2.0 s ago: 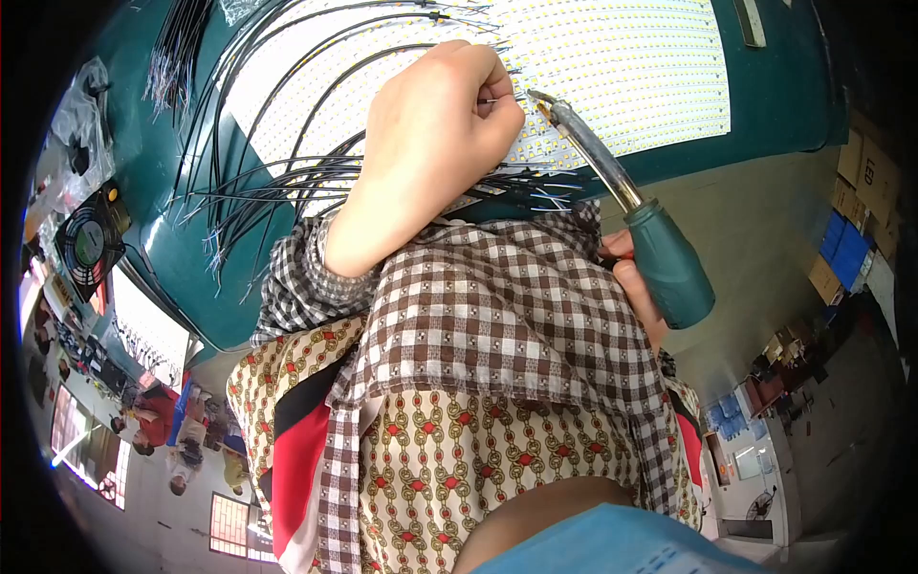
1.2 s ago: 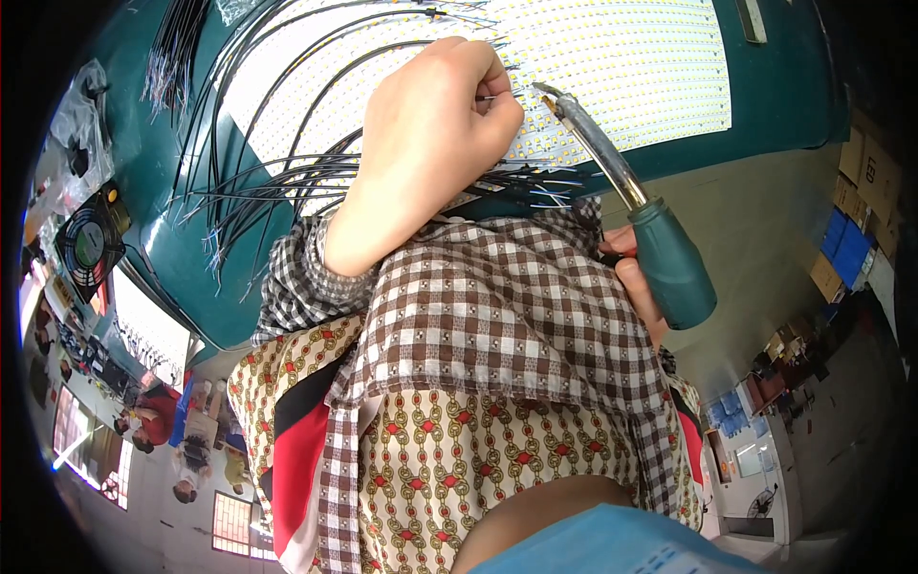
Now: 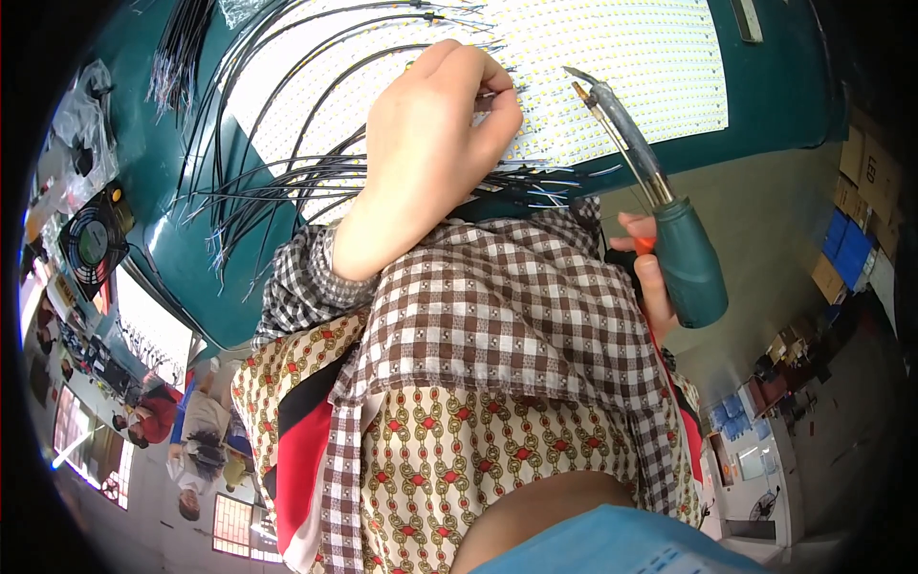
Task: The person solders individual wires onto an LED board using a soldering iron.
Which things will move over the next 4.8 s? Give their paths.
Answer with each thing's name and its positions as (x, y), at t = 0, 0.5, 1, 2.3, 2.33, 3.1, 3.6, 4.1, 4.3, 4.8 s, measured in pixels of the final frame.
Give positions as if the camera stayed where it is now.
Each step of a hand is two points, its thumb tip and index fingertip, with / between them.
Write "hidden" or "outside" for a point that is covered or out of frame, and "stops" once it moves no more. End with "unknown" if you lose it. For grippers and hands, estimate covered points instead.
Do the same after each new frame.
green soldering gun: (673, 212) (647, 214) (641, 206) (694, 207) (693, 206) (688, 219) (669, 223) (645, 220) stops
black lead wire: hidden hidden hidden (278, 171) (295, 157) (322, 149) (333, 146) stops
left hand: (505, 100)/(495, 92) (503, 94)/(491, 87) (501, 94)/(490, 86) (425, 103)/(435, 85) (455, 115)/(464, 100) (484, 105)/(474, 102) (499, 108)/(486, 103) stops
right hand: (644, 254)/(634, 218) (621, 256)/(618, 235) (592, 254)/(622, 208) (662, 245)/(652, 218) (662, 246)/(652, 219) (654, 259)/(657, 210) (642, 264)/(633, 229) (600, 269)/(625, 226) (594, 270)/(617, 221) (595, 268)/(625, 214)

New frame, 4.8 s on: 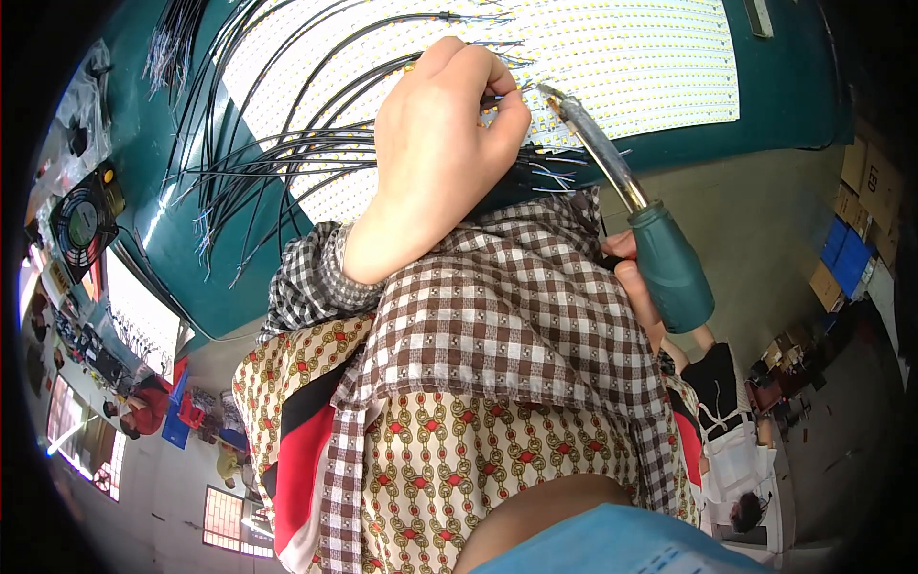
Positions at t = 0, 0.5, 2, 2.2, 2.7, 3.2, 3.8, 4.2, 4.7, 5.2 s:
green soldering gun: (647, 214) (671, 217) (659, 219) (658, 218) (651, 216) (660, 217) (692, 214) (692, 221) (690, 222) (669, 233)
black lead wire: (334, 131) (333, 132) (343, 121) (343, 122) (343, 119) (341, 118) (353, 97) stops
black lead wire: hidden hidden hidden hidden hidden hidden hidden (291, 136) (304, 133) (335, 119)
left hand: (504, 94)/(493, 88) (513, 102)/(499, 97) (516, 94)/(504, 88) (516, 94)/(504, 88) (515, 96)/(506, 93) (510, 94)/(498, 91) (406, 88)/(416, 63) (462, 119)/(447, 110) (475, 112)/(464, 101) (508, 104)/(496, 98)
right hand: (600, 266)/(631, 211) (636, 264)/(630, 228) (629, 265)/(625, 244) (625, 264)/(624, 245) (619, 258)/(617, 242) (632, 260)/(627, 235) (658, 252)/(649, 226) (659, 261)/(659, 231) (659, 263)/(652, 233) (643, 273)/(634, 236)

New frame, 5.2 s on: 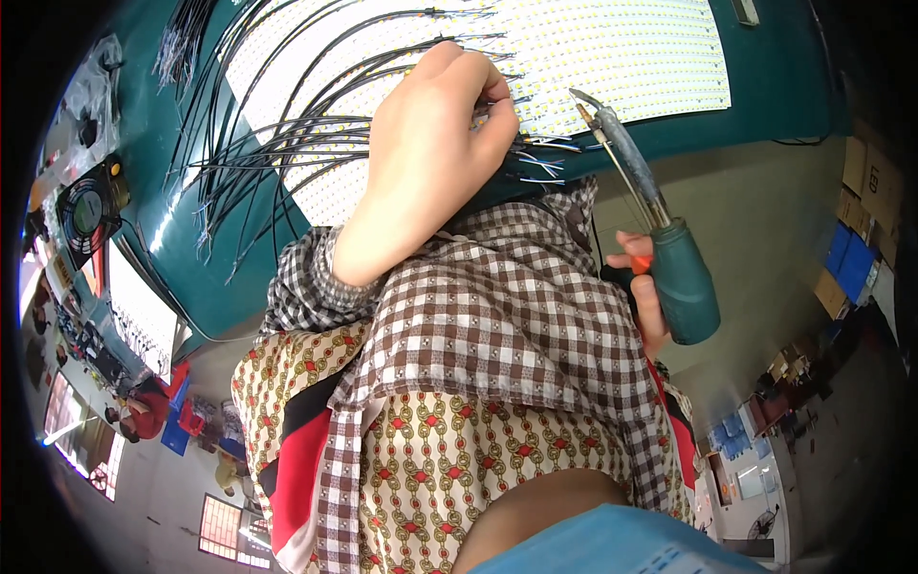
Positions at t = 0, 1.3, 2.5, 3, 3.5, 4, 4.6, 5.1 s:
green soldering gun: (668, 231) (649, 232) (670, 229) (666, 235) (654, 237) (648, 240) (643, 243) (643, 249)
black lead wire: (333, 119) (339, 120) (334, 124) (341, 115) (341, 120) (347, 127) (352, 136) (358, 143)
left hand: (501, 104)/(489, 98) (506, 111)/(494, 106) (503, 120)/(497, 110) (512, 105)/(500, 103) (506, 104)/(495, 102) (510, 111)/(498, 109) (511, 123)/(503, 121) (514, 131)/(506, 129)
right hand: (643, 273)/(633, 236) (597, 283)/(626, 234) (639, 275)/(630, 235) (637, 277)/(629, 243) (616, 280)/(629, 239) (599, 288)/(636, 232) (591, 292)/(628, 239) (593, 297)/(628, 245)

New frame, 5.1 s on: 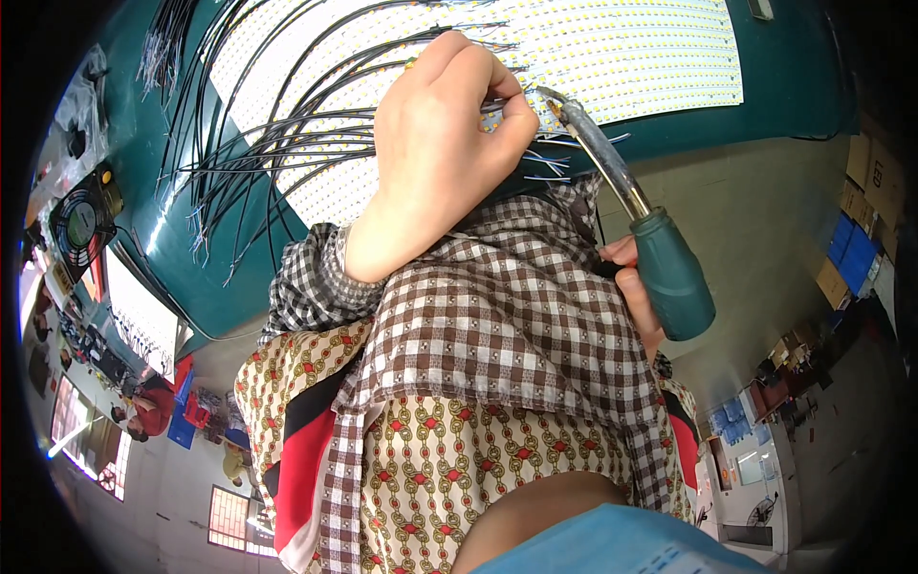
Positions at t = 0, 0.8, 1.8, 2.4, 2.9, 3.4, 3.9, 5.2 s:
green soldering gun: (648, 222) (665, 237) (710, 202) (715, 201) (715, 206) (709, 209) (698, 216) (655, 220)
black lead wire: (336, 113) (344, 121) (328, 64) stops
black lead wire: hidden hidden (290, 104) (281, 117) (315, 97) (320, 98) (325, 93) (327, 96)
left hand: (506, 96)/(497, 94) (512, 106)/(500, 104) (476, 91)/(472, 77) (448, 96)/(445, 84) (512, 96)/(505, 87) (502, 90)/(494, 77) (496, 73)/(489, 64) (510, 82)/(497, 79)
right hand: (596, 274)/(633, 218) (630, 282)/(627, 254) (670, 250)/(664, 212) (688, 246)/(670, 211) (687, 252)/(669, 215) (670, 259)/(665, 214) (670, 260)/(670, 202) (601, 270)/(635, 214)

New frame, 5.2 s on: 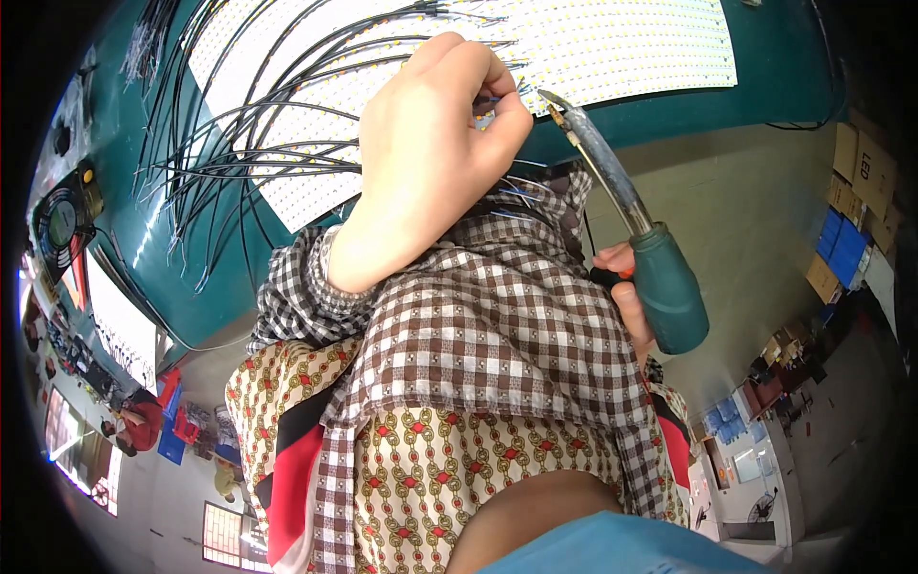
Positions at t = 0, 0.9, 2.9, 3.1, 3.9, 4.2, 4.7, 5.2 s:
green soldering gun: (650, 235) (656, 237) (643, 232) (641, 232) (651, 237) (671, 240) (692, 231) (695, 237)
right hand: (597, 286)/(629, 229) (591, 293)/(626, 230) (588, 283)/(621, 231) (584, 285)/(617, 230) (586, 290)/(626, 226) (637, 285)/(631, 250) (657, 274)/(641, 245) (663, 284)/(648, 236)

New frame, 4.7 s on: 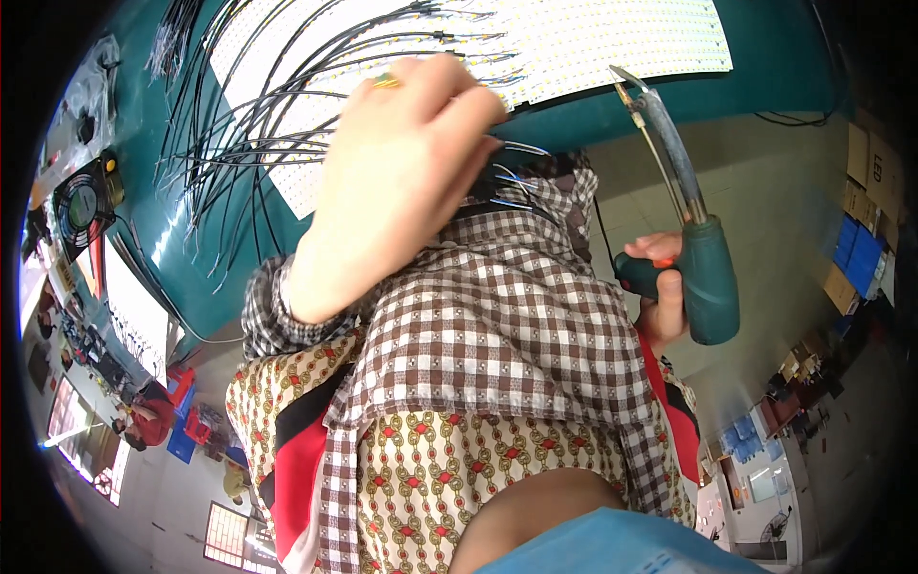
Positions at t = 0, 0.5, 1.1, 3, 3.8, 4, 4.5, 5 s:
green soldering gun: (701, 228) (705, 235) (683, 240) (657, 244) (648, 240) (661, 244) (683, 235) (679, 235)
black lead wire: (307, 136) (320, 128) (334, 119) stops
left hand: (475, 136)/(483, 120) (493, 110)/(490, 98) (504, 112)/(492, 104) (513, 119)/(503, 114) unknown
right hand: (667, 273)/(651, 246) (674, 284)/(658, 237) (647, 287)/(636, 242) (602, 295)/(632, 241) (594, 291)/(629, 235) (603, 297)/(630, 246) (647, 280)/(638, 239) (645, 280)/(635, 240)

